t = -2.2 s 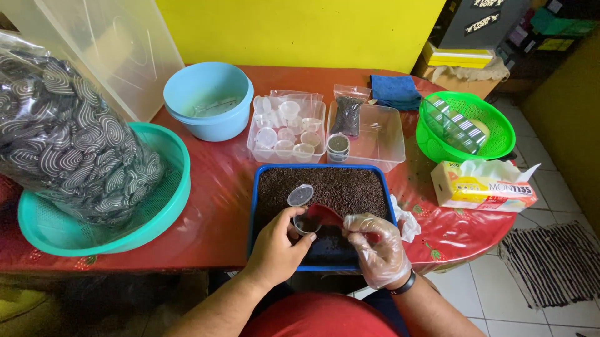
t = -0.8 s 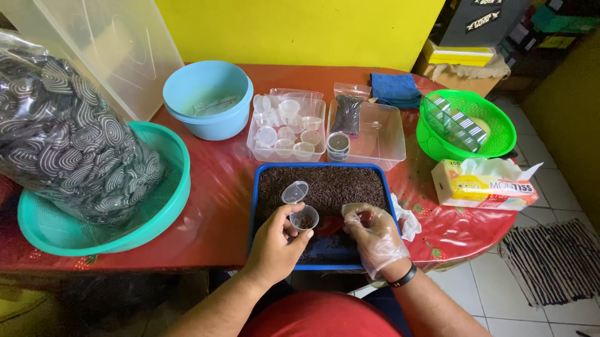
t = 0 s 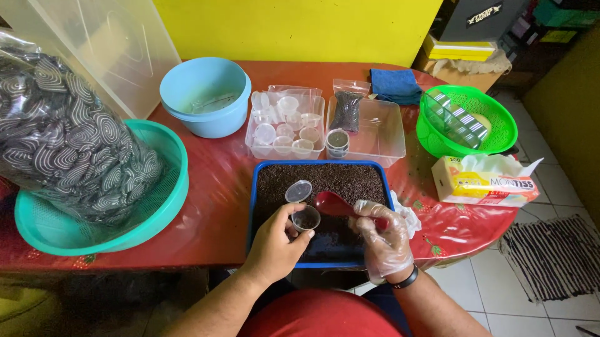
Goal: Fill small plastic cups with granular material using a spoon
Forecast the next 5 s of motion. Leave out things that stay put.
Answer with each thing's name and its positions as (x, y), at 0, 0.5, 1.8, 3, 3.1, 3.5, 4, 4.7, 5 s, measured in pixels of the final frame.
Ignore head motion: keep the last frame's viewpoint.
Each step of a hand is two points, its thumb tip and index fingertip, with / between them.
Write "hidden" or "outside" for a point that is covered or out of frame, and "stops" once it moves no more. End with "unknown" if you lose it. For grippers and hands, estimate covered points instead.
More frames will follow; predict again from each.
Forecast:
small clear plastic cup with hinged lid: (306, 217) (303, 216) (306, 218) (306, 218) (306, 218) (306, 219) (305, 219) (303, 216) (290, 210)
red plastic spoon: (341, 207) (336, 231) (337, 211) (340, 219) (341, 217) (342, 214) (345, 209) (337, 235) (335, 242)
left hand: (309, 233)/(305, 208) (308, 232)/(302, 206) (310, 234)/(305, 209) (310, 234)/(304, 208) (309, 234)/(304, 208) (309, 234)/(305, 208) (309, 235)/(305, 209) (307, 231)/(300, 204) (295, 227)/(287, 201)
right hand: (362, 219)/(359, 210) (346, 213)/(341, 214) (359, 225)/(357, 217) (357, 209)/(351, 210) (361, 209)/(355, 211) (362, 225)/(360, 218) (370, 215)/(365, 211) (352, 218)/(351, 223) (347, 223)/(342, 227)

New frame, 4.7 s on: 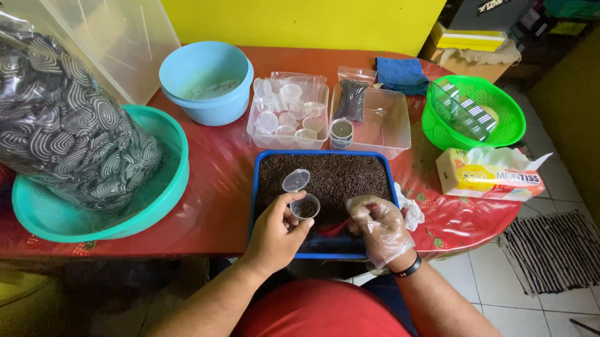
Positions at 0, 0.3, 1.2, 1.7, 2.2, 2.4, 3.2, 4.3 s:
small clear plastic cup with hinged lid: (305, 206) (292, 201) (277, 193) (276, 193) (276, 194) (274, 191) (249, 185) (276, 196)
red plastic spoon: (339, 227) (337, 233) (315, 219) (345, 192) (360, 172) (348, 198) (277, 234) (351, 187)
left hand: (309, 222)/(302, 194) (297, 218)/(290, 191) (284, 207)/(276, 182) (283, 207)/(275, 183) (284, 207)/(276, 183) (281, 204)/(274, 182) (256, 198)/(249, 175) (283, 209)/(276, 187)
right hand: (355, 209)/(353, 214) (350, 214)/(345, 218) (325, 209)/(320, 204) (360, 176)/(355, 176) (381, 154)/(380, 158) (368, 177)/(364, 181) (286, 224)/(279, 222) (365, 177)/(361, 174)

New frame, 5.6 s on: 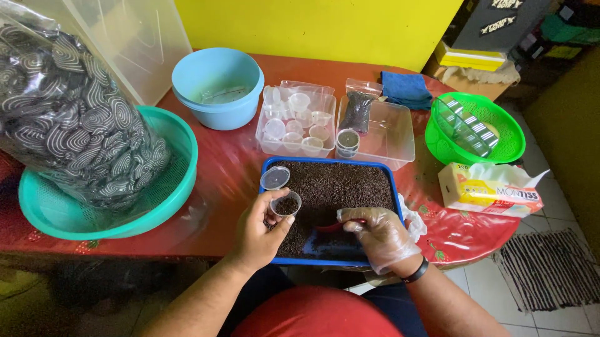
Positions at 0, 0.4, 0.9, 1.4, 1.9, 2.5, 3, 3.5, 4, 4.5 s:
red plastic spoon: (335, 227) (349, 202) (370, 189) (389, 187) (403, 192) (338, 242) (342, 237) (346, 228) (345, 238) (342, 242)
right hand: (346, 222)/(342, 216) (363, 197)/(358, 190) (388, 176)/(385, 179) (409, 174)/(407, 178) (428, 178)/(422, 178) (352, 232)/(343, 230) (360, 222)/(353, 222) (361, 216)/(353, 216) (356, 219)/(350, 222) (353, 224)/(348, 234)

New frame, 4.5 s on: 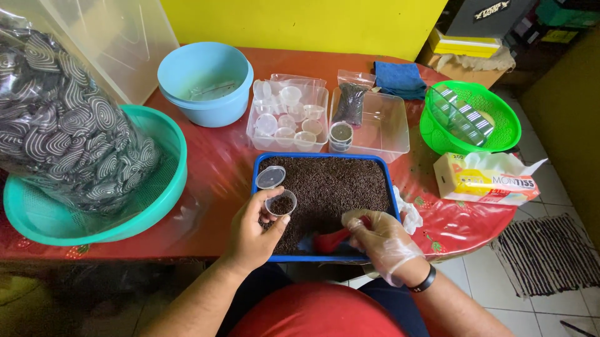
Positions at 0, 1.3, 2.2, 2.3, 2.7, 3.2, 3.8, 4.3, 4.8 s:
red plastic spoon: (337, 238) (380, 241) (389, 223) (385, 217) (387, 239) (377, 213) (359, 170) (372, 178) (346, 234)
right hand: (347, 219)/(342, 229) (390, 223)/(381, 222) (389, 211)/(387, 209) (387, 207)/(383, 205) (383, 228)/(378, 226) (379, 207)/(377, 203) (362, 153)/(365, 157) (397, 165)/(388, 169) (361, 229)/(355, 229)

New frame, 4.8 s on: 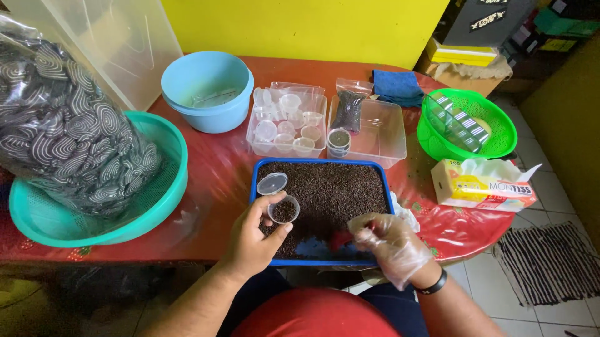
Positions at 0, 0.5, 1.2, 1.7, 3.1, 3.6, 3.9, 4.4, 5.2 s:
small clear plastic cup with hinged lid: (283, 209) (291, 213) (299, 217) (302, 219) stops
red plastic spoon: (344, 238) (330, 243) (347, 242) (346, 236) (352, 226) (341, 241) (341, 236) (350, 224) (343, 245)
left hand: (287, 226)/(282, 197) (295, 229)/(292, 201) (303, 233)/(300, 205) (303, 237)/(302, 207) (307, 236)/(305, 209) (308, 238)/(308, 213) stops
right hand: (359, 233)/(352, 233) (337, 256)/(331, 245) (355, 227)/(355, 232) (357, 222)/(355, 227) (369, 218)/(369, 225) (351, 222)/(349, 230) (351, 220)/(348, 223) (369, 217)/(361, 216) (353, 228)/(349, 232)

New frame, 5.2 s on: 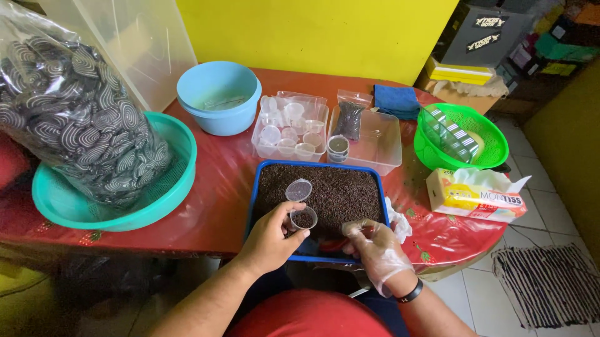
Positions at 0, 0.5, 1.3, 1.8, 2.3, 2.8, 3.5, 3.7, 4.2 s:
red plastic spoon: (337, 243) (332, 236) (342, 228) (328, 213) (335, 241) (331, 234) (330, 210) (337, 209) (325, 240)
right hand: (347, 228)/(344, 232) (342, 224)/(338, 227) (360, 220)/(351, 218) (344, 229)/(339, 224) (342, 229)/(337, 234) (341, 228)/(335, 227) (346, 224)/(343, 218) (352, 221)/(346, 214) (334, 231)/(332, 239)

